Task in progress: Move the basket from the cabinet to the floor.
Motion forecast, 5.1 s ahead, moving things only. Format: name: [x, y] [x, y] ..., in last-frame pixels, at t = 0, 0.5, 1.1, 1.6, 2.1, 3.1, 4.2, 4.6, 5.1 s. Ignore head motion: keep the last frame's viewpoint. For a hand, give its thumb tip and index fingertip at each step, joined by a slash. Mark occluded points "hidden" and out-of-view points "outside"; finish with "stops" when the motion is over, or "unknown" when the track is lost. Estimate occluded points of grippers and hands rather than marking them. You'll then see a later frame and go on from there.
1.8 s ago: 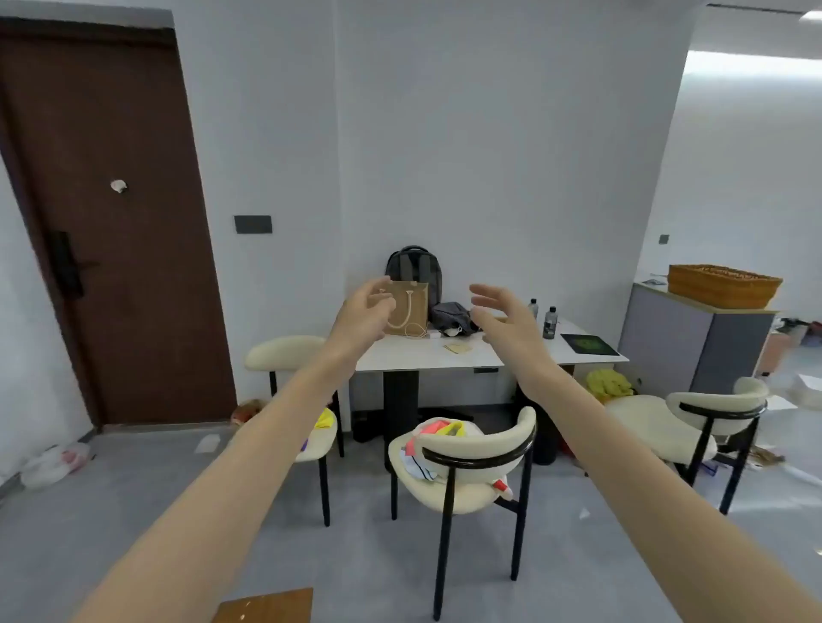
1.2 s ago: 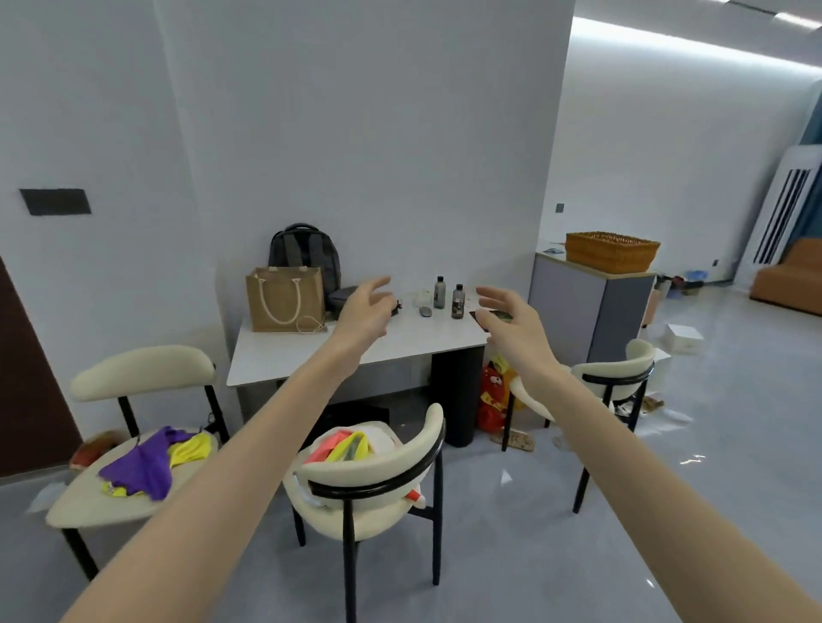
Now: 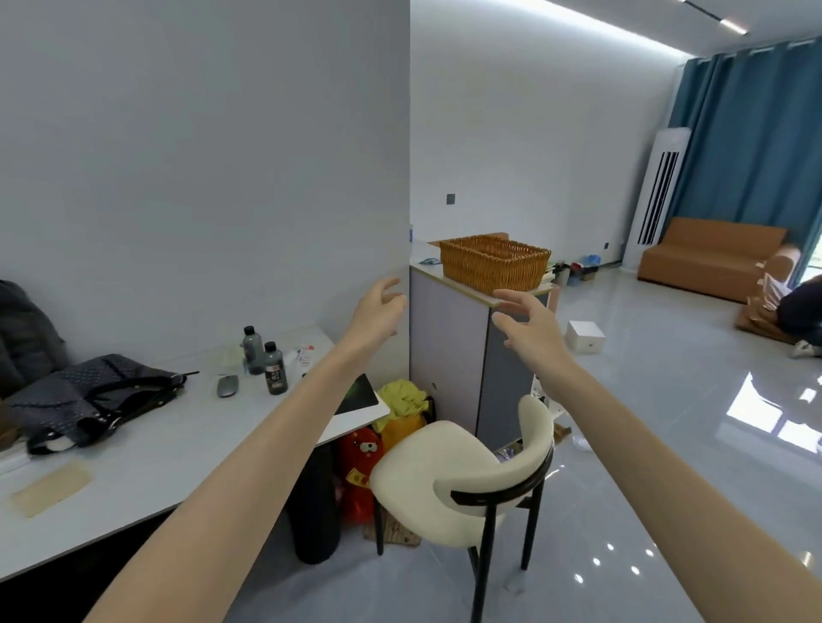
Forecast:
wicker basket: [495, 262] [495, 262] [495, 262] [495, 262] [496, 269] [532, 258] [561, 403] [535, 610] hidden
left hand: [400, 294]/[398, 274] [495, 256]/[489, 246] [523, 241]/[512, 234] [503, 240]/[490, 235] [470, 250]/[462, 240] [506, 249]/[501, 228] [595, 430]/[593, 384] outside unknown
right hand: [494, 311]/[494, 289] [564, 266]/[561, 253] [574, 241]/[569, 233] [548, 233]/[542, 225] [513, 247]/[506, 235] [548, 238]/[545, 219] [530, 335]/[525, 299] [473, 447]/[456, 403] outside

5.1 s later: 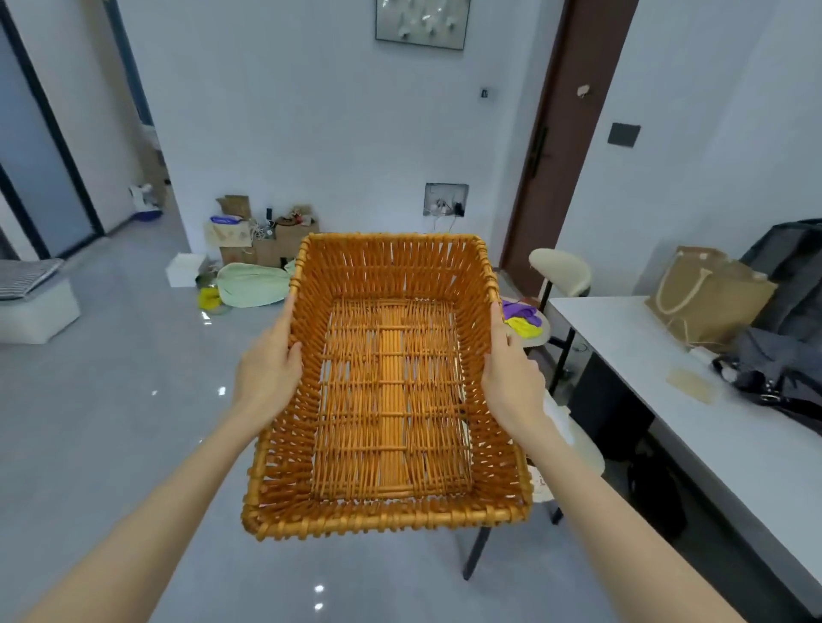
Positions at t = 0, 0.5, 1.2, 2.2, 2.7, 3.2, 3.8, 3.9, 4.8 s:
wicker basket: [390, 388] [331, 273] [355, 219] [396, 211] [429, 220] [443, 245] [449, 290] [450, 297] [452, 318]
left hand: [296, 336]/[292, 280] [276, 242]/[275, 211] [326, 202]/[327, 181] [394, 198]/[402, 185] [428, 209]/[437, 202] [444, 235]/[451, 233] [450, 280]/[457, 277] [451, 287]/[457, 284] [451, 307]/[457, 304]
right hand: [497, 357]/[502, 300] [393, 259]/[396, 223] [394, 213]/[397, 192] [418, 216]/[430, 205] [446, 224]/[458, 215] [456, 248]/[469, 243] [461, 297]/[473, 293] [461, 304]/[473, 300] [461, 323]/[471, 324]

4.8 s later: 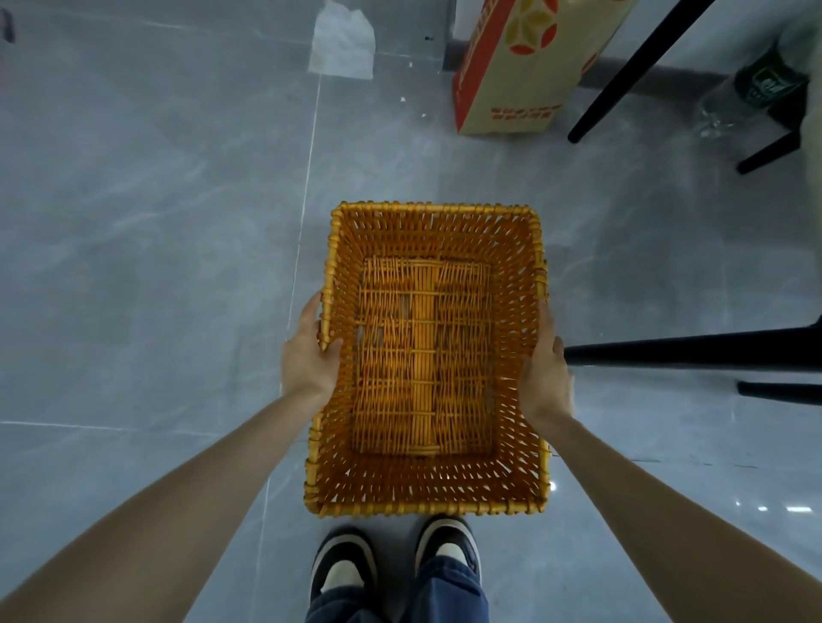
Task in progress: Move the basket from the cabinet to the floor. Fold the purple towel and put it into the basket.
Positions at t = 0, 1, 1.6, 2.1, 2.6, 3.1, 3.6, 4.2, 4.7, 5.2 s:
wicker basket: [426, 360] [470, 357] stops

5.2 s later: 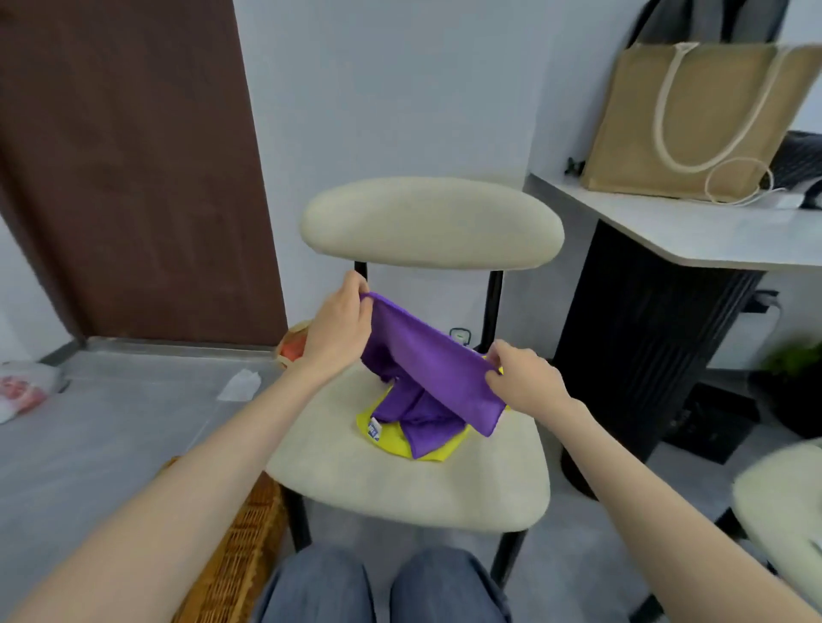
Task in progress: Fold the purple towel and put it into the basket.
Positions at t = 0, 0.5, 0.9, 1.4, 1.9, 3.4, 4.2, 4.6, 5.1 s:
purple towel: [433, 362] [463, 300] [451, 371] [439, 403] [433, 395] [439, 454] stops
left hand: [365, 293]/[364, 296] [331, 169]/[332, 175] [311, 115]/[305, 121] [359, 264]/[347, 270] [365, 265]/[357, 271] [365, 459]/[337, 468] [360, 473]/[338, 478] [345, 441]/[339, 456] [349, 458]/[338, 462]
right hand: [497, 370]/[492, 362] [598, 199]/[581, 182] [626, 145]/[609, 147] [528, 288]/[514, 279] [503, 297]/[494, 290] [523, 449]/[543, 433] [523, 447]/[535, 429] [532, 450]/[534, 431] [529, 455]/[528, 433]

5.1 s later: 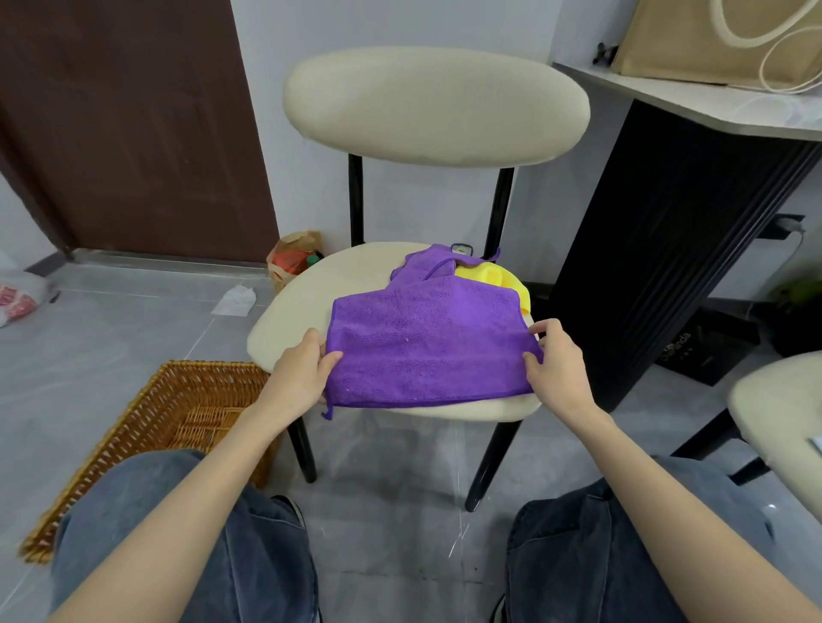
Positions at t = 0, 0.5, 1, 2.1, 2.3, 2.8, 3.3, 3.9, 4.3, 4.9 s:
purple towel: [430, 347] [424, 344] [426, 345] [424, 344] [418, 336] [419, 402] [411, 393] [404, 362] [410, 358] [417, 361]
left hand: [340, 347]/[329, 352] [349, 338]/[327, 331] [340, 293]/[334, 303] [348, 275]/[341, 279] [329, 264]/[326, 268] [336, 340]/[321, 357] [347, 320]/[333, 328] [342, 291]/[329, 291] [391, 326]/[391, 305] [361, 322]/[353, 302]
right hand: [529, 351]/[530, 330] [525, 355]/[514, 332] [431, 361]/[439, 313] [486, 295]/[492, 311] [502, 289]/[500, 295] [509, 371]/[521, 339] [430, 364]/[418, 334] [424, 321]/[415, 303] [423, 336]/[424, 316] [473, 350]/[475, 325]

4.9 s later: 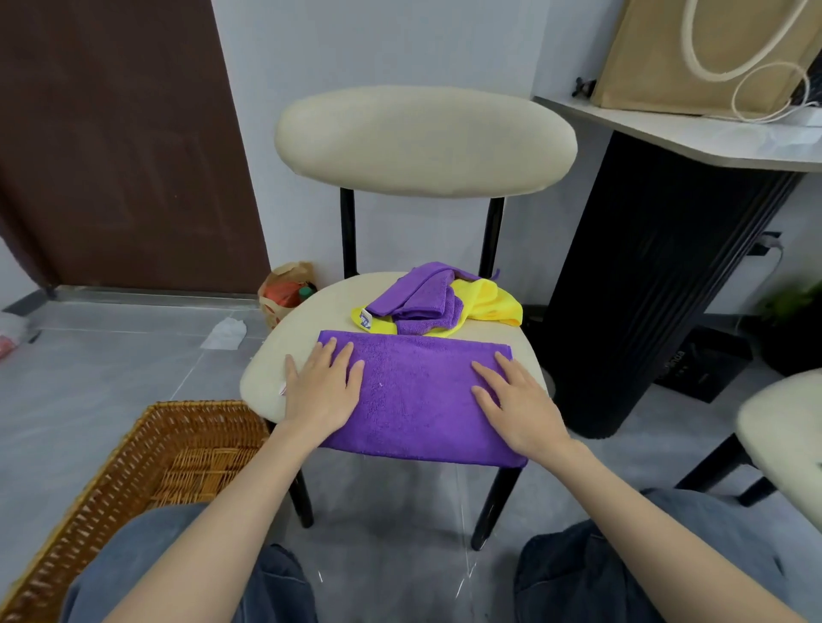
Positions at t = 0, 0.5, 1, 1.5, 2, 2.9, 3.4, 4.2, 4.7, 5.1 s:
purple towel: [417, 398] [422, 403] [420, 407] [414, 396] [404, 394] [435, 386] [437, 395] stops
left hand: [359, 360]/[349, 339] [370, 339]/[370, 329] [355, 360]/[350, 357] [416, 337]/[402, 299] [400, 307]/[403, 297] [380, 318]/[386, 315] [383, 347]/[385, 354] [382, 341]/[369, 332] [381, 340]/[373, 326] [409, 485]/[409, 382]
right hand: [475, 385]/[475, 358] [480, 387]/[526, 382] [503, 355]/[511, 353] [456, 311]/[458, 294] [460, 360]/[472, 351] [483, 331]/[479, 321] [483, 347]/[505, 342] [491, 344]/[483, 331] [471, 358]/[465, 343] [470, 475]/[449, 397]

